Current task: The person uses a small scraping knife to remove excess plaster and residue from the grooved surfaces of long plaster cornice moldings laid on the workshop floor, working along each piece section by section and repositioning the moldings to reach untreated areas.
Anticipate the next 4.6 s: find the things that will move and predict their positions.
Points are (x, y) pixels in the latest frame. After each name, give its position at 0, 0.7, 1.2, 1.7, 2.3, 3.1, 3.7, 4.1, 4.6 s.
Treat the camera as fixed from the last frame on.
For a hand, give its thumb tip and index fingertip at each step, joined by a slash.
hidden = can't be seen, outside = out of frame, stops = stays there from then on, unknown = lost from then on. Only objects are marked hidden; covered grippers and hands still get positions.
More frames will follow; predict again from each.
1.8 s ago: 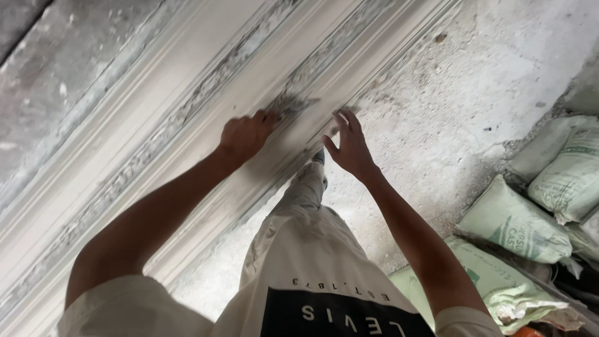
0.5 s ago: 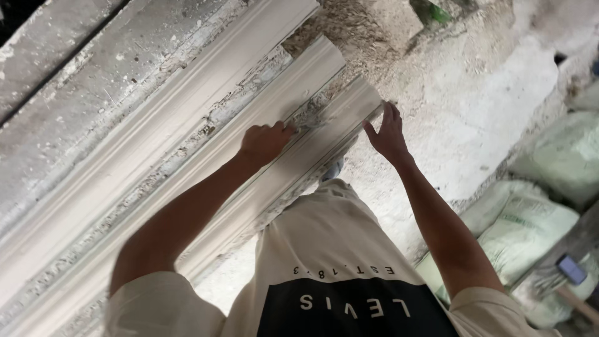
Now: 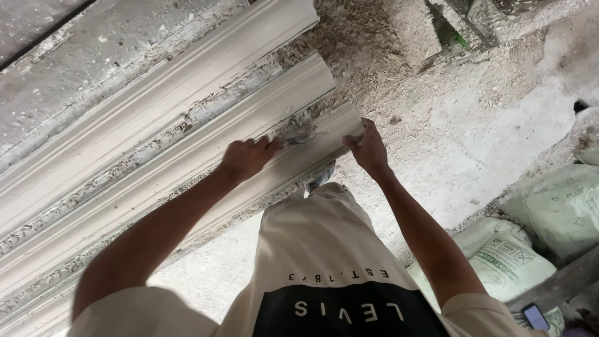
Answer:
small metal scraping knife with purple and yellow handle: (285, 141) (351, 99) (243, 197) (157, 308) outside outside outside outside outside
left hand: (269, 153)/(274, 138) (337, 108)/(337, 97) (249, 207)/(237, 196) (173, 308)/(154, 313) outside outside outside outside outside
right hand: (339, 135)/(361, 116) (338, 132)/(359, 109) (309, 127)/(309, 108) (186, 261)/(189, 253) (101, 317)/(106, 307) outside outside outside outside

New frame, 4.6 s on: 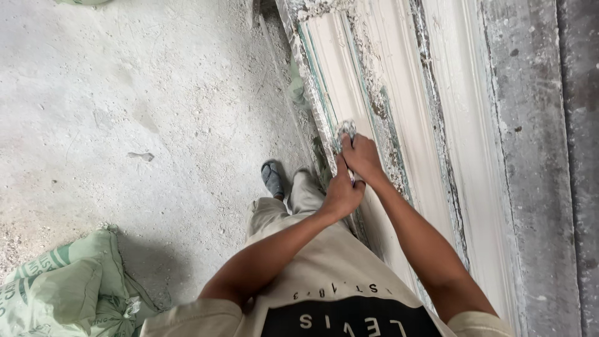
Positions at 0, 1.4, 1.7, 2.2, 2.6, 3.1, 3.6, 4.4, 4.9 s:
small metal scraping knife with purple and yellow handle: (348, 140) (296, 43) (270, 43) (308, 99) (326, 148) (334, 158) (333, 167) (341, 189) (342, 201)
left hand: (362, 177)/(339, 147) (298, 74)/(286, 49) (272, 55)/(270, 52) (287, 96)/(300, 92) (308, 140)/(320, 145) (313, 148)/(325, 151) (315, 154)/(323, 159) (324, 173)/(332, 182) (327, 187)/(335, 195)
right hand: (337, 125)/(346, 142) (290, 37)/(300, 53) (309, 92)/(309, 89) (317, 195)/(320, 192) (302, 229)/(305, 226) (342, 265)/(352, 266) (353, 255)/(382, 275) (356, 262)/(379, 277) (367, 257)/(395, 275)

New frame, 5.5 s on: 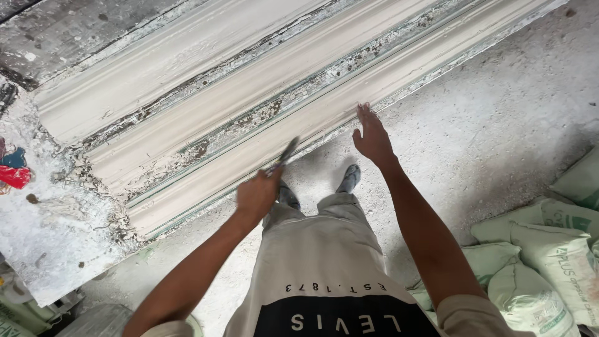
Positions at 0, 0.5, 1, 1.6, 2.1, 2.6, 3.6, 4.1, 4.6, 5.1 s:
small metal scraping knife with purple and yellow handle: (284, 158) (308, 136) (319, 130) (331, 126) (373, 105) (366, 108) (396, 83) (428, 68) (454, 56) (471, 48)
left hand: (276, 178)/(283, 166) (302, 155)/(307, 142) (314, 149)/(314, 139) (330, 142)/(333, 133) (363, 121)/(369, 110) (358, 126)/(367, 111) (392, 101)/(389, 93) (418, 87)/(420, 79) (446, 73)/(448, 69) (468, 59)/(469, 54)
right hand: (351, 126)/(355, 93) (375, 121)/(373, 101) (426, 74)/(440, 41) (435, 77)/(442, 41) (441, 78)/(443, 41) (439, 78)/(444, 40) (505, 25)/outside (512, 24)/outside (520, 20)/outside (534, 17)/outside

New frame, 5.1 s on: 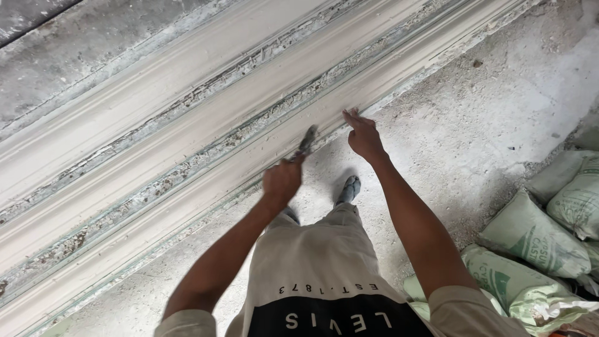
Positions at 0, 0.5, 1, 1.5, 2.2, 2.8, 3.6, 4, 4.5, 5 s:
small metal scraping knife with purple and yellow handle: (302, 151) (311, 139) (309, 141) (307, 143) (354, 119) (340, 126) (363, 107) (374, 98) (370, 100) (409, 77)
left hand: (299, 164)/(305, 155) (305, 157)/(308, 147) (303, 161)/(306, 151) (306, 161)/(308, 149) (346, 139)/(349, 127) (338, 146)/(340, 135) (362, 125)/(362, 114) (373, 114)/(374, 106) (380, 111)/(378, 104) (401, 96)/(399, 91)
right hand: (348, 125)/(336, 98) (403, 85)/(415, 54) (405, 88)/(414, 53) (409, 89)/(412, 56) (413, 89)/(416, 54) (409, 92)/(417, 55) (452, 51)/(477, 11) (453, 52)/(472, 14) (453, 47)/(475, 11) (454, 45)/(478, 8)

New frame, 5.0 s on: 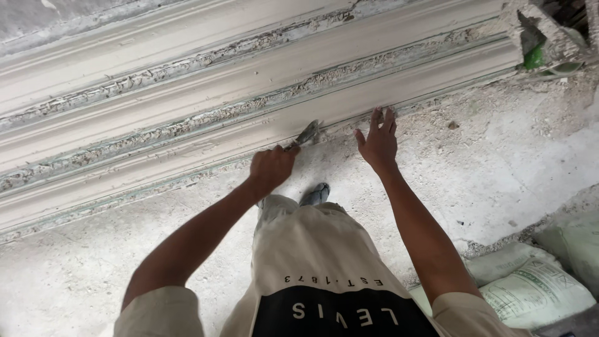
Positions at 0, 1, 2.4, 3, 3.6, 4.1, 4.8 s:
small metal scraping knife with purple and yellow handle: (299, 140) (314, 169) (99, 284) (12, 294) outside outside outside
left hand: (282, 159)/(288, 151) (314, 172)/(313, 152) (105, 288)/(104, 285) (6, 292)/(25, 290) outside outside outside
right hand: (349, 123)/(377, 93) (392, 183)/(402, 168) (143, 250)/(148, 244) (8, 283)/(11, 273) outside outside outside

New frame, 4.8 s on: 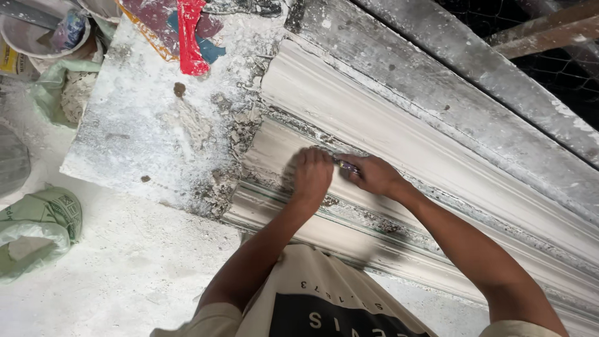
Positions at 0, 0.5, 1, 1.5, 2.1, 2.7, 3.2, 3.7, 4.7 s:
small metal scraping knife with purple and yellow handle: (337, 161) (322, 154) (296, 141) (295, 164) (263, 126) (291, 138) (318, 150) (330, 156) (378, 184)
left hand: (317, 160)/(312, 153) (309, 153)/(302, 148) (279, 148)/(275, 136) (306, 168)/(302, 157) (243, 127)/(262, 119) (265, 123)/(283, 125) (294, 131)/(319, 138) (311, 144)/(330, 145) (362, 175)/(375, 176)
right hand: (346, 175)/(336, 155) (331, 166)/(320, 147) (308, 156)/(297, 135) (308, 212)/(303, 180) (404, 230)/(422, 221) (402, 228)/(422, 220) (404, 227)/(425, 219) (409, 231)/(428, 222) (415, 244)/(431, 234)

